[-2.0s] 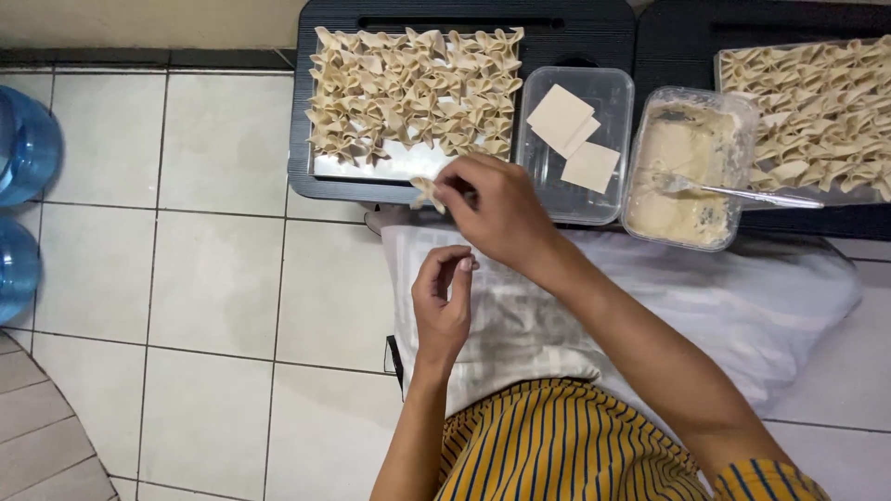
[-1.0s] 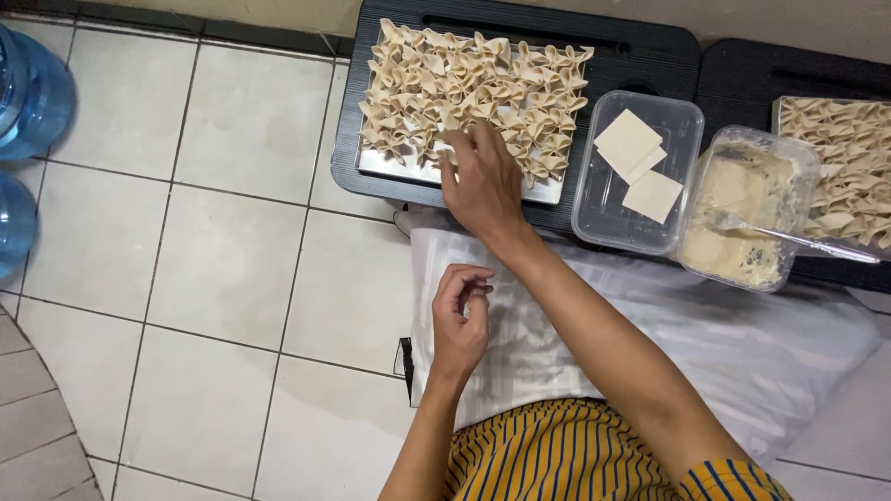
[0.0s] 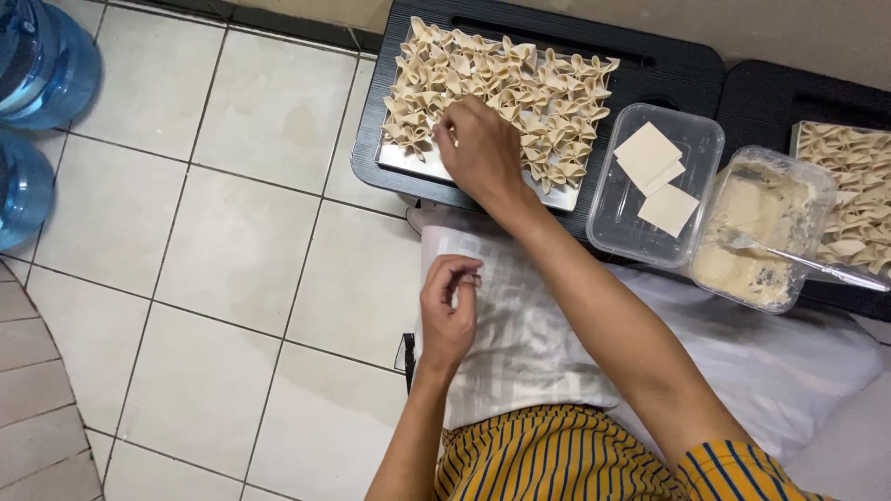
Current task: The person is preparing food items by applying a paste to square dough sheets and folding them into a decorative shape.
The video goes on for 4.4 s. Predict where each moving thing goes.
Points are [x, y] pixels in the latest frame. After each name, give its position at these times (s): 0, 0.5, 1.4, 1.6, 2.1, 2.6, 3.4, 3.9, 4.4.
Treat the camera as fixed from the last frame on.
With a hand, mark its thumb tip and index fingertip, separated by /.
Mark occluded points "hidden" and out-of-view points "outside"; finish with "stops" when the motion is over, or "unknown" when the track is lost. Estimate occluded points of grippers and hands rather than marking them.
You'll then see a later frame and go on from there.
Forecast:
flower-shaped folded dumpling: hidden [449, 206] [459, 247] [460, 250] [465, 262] [460, 264] [448, 169] hidden hidden
left hand: [464, 278]/[483, 266] [446, 227]/[440, 202] [465, 249]/[457, 242] [460, 254]/[454, 250] [465, 264]/[461, 261] [461, 263]/[457, 262] [408, 232]/[418, 222] [424, 242]/[432, 233] [456, 244]/[468, 235]
right hand: [436, 130]/[448, 131] [461, 198]/[461, 208] [475, 246]/[466, 238] [476, 254]/[466, 242] [472, 255]/[470, 252] [468, 257]/[466, 256] [449, 168]/[446, 165] [442, 142]/[439, 139] [512, 259]/[512, 250]

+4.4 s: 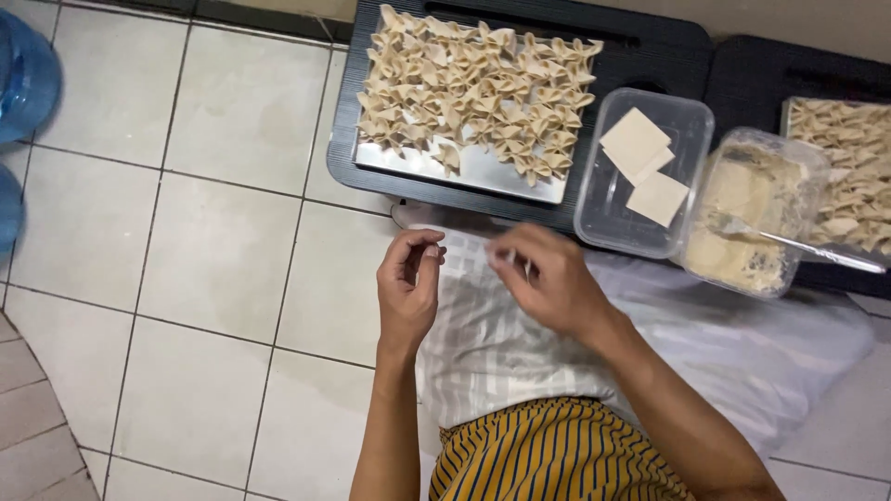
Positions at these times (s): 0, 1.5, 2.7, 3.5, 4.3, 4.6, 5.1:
left hand: [434, 248]/[446, 237] [598, 279]/[607, 280] [584, 279]/[602, 285] [587, 275]/[604, 279] [468, 175]/[457, 142] [461, 158]/[440, 141] [483, 185]/[463, 169]
right hand: [491, 261]/[491, 251] [690, 325]/[682, 316] [633, 173]/[670, 140] [645, 176]/[672, 146] [655, 166]/[670, 148] [657, 169]/[671, 149] [634, 167]/[644, 151]

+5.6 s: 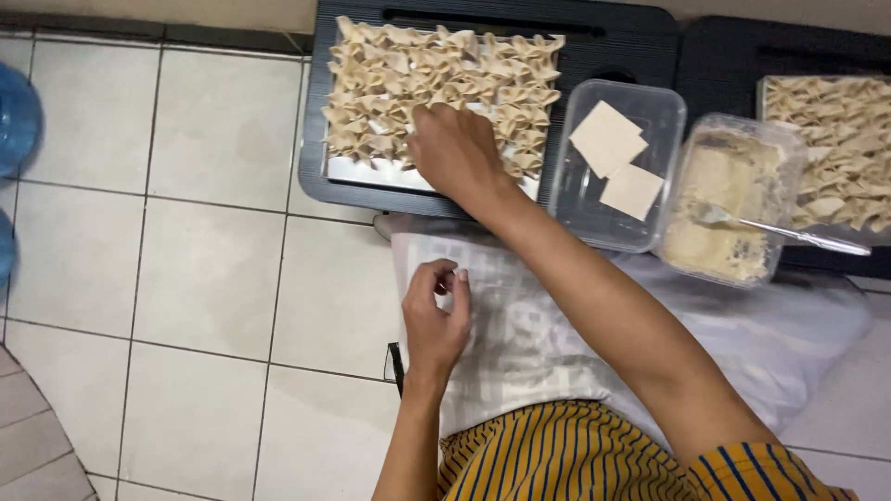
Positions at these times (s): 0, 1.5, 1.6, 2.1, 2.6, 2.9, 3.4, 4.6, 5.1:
flower-shaped folded dumpling: hidden [454, 249] [455, 255] [456, 278] [454, 280] [456, 284] [461, 285] hidden hidden
left hand: [464, 271]/[460, 267] [451, 256]/[448, 240] [452, 262]/[448, 248] [455, 278]/[452, 274] [451, 283]/[449, 277] [455, 286]/[450, 282] [458, 277]/[461, 274] [399, 269]/[405, 256] [418, 260]/[430, 248]
right hand: [417, 140]/[425, 133] [467, 250]/[461, 238] [465, 257]/[463, 248] [463, 271]/[463, 271] [461, 272]/[458, 275] [463, 279]/[460, 279] [461, 265]/[445, 240] [421, 130]/[421, 131] [475, 193]/[478, 176]

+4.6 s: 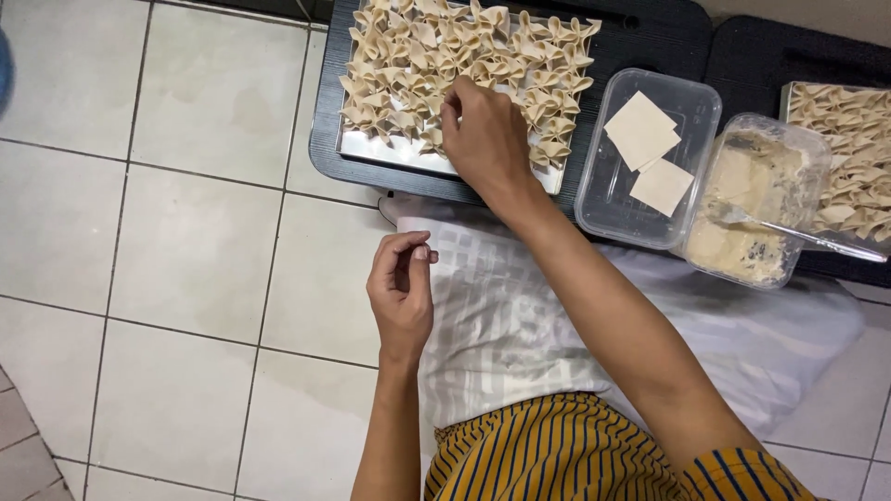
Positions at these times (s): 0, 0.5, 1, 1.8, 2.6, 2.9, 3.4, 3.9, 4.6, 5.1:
square dough sheet: [640, 127] [640, 127] [640, 127] [660, 120] [697, 242] [738, 213] [759, 222] [774, 230] [789, 239] [785, 239]
metal fork: [799, 234] [799, 234] [799, 234] [799, 234] [799, 234] [777, 228] [787, 216] [812, 221] [870, 229] outside
left hand: [423, 251]/[430, 239] [445, 243]/[458, 231] [535, 225]/[552, 216] [622, 235]/[628, 215] [631, 235]/[649, 225] [666, 202]/[673, 199] [679, 212]/[692, 207] [685, 215]/[705, 213] [696, 217]/[695, 244] [700, 217]/[692, 233]
right hand: [451, 109]/[451, 110] [511, 176]/[515, 159] [621, 200]/[642, 159] [622, 136]/[623, 140] [738, 271]/[749, 257] [776, 241]/[775, 224] [799, 214]/[798, 227] [820, 207]/[830, 225] [867, 221]/[888, 241] outside

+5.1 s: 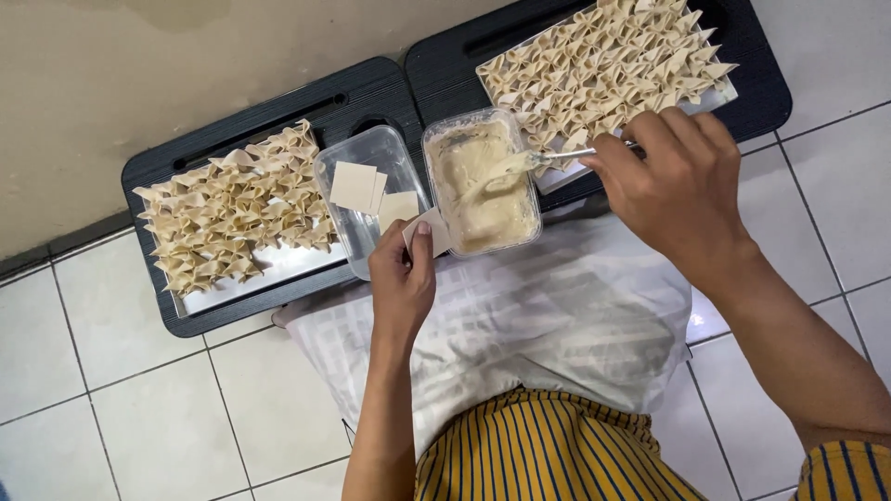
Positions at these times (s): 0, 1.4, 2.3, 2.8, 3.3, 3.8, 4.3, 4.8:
square dough sheet: [427, 232] [441, 228] [437, 227] [436, 228] [445, 224] stops
metal fork: [574, 153] [592, 133] [527, 204] [520, 219] [535, 202] [533, 202] [538, 205] [530, 223]
left hand: [424, 225]/[440, 235] [428, 228]/[442, 222] [412, 234]/[443, 240] [423, 241]/[445, 240] [433, 246]/[446, 236] [427, 236]/[451, 256] [429, 243]/[453, 265] [432, 243]/[457, 250]
right hand: [591, 147]/[604, 146] [619, 129]/[636, 127] [552, 202]/[554, 193] [561, 217]/[551, 211] [565, 194]/[554, 183] [580, 199]/[566, 194] [574, 200]/[559, 193] [590, 218]/[553, 215]

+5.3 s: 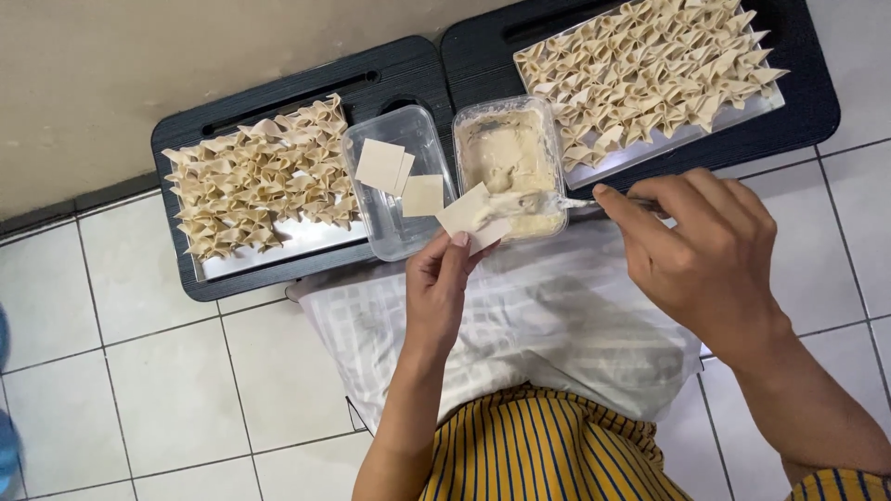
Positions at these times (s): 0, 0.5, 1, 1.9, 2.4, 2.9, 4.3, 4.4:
square dough sheet: [473, 218] [473, 222] [465, 213] [471, 220] [458, 230] [471, 228] [457, 238] [455, 237]
metal fork: [576, 203] [563, 216] [568, 219] [569, 210] [566, 221] [563, 225] [564, 237] [563, 239]
left hand: [460, 238]/[484, 222] [450, 235]/[483, 229] [459, 243]/[475, 223] [459, 252]/[475, 228] [433, 242]/[460, 253] [458, 249]/[478, 241] [447, 265]/[474, 254] [450, 268]/[470, 250]
right hand: [644, 207]/[605, 192] [635, 229]/[584, 214] [630, 211]/[595, 214] [635, 216]/[606, 208] [644, 223]/[589, 215] [642, 233]/[591, 218] [647, 251]/[586, 230] [645, 246]/[587, 230]

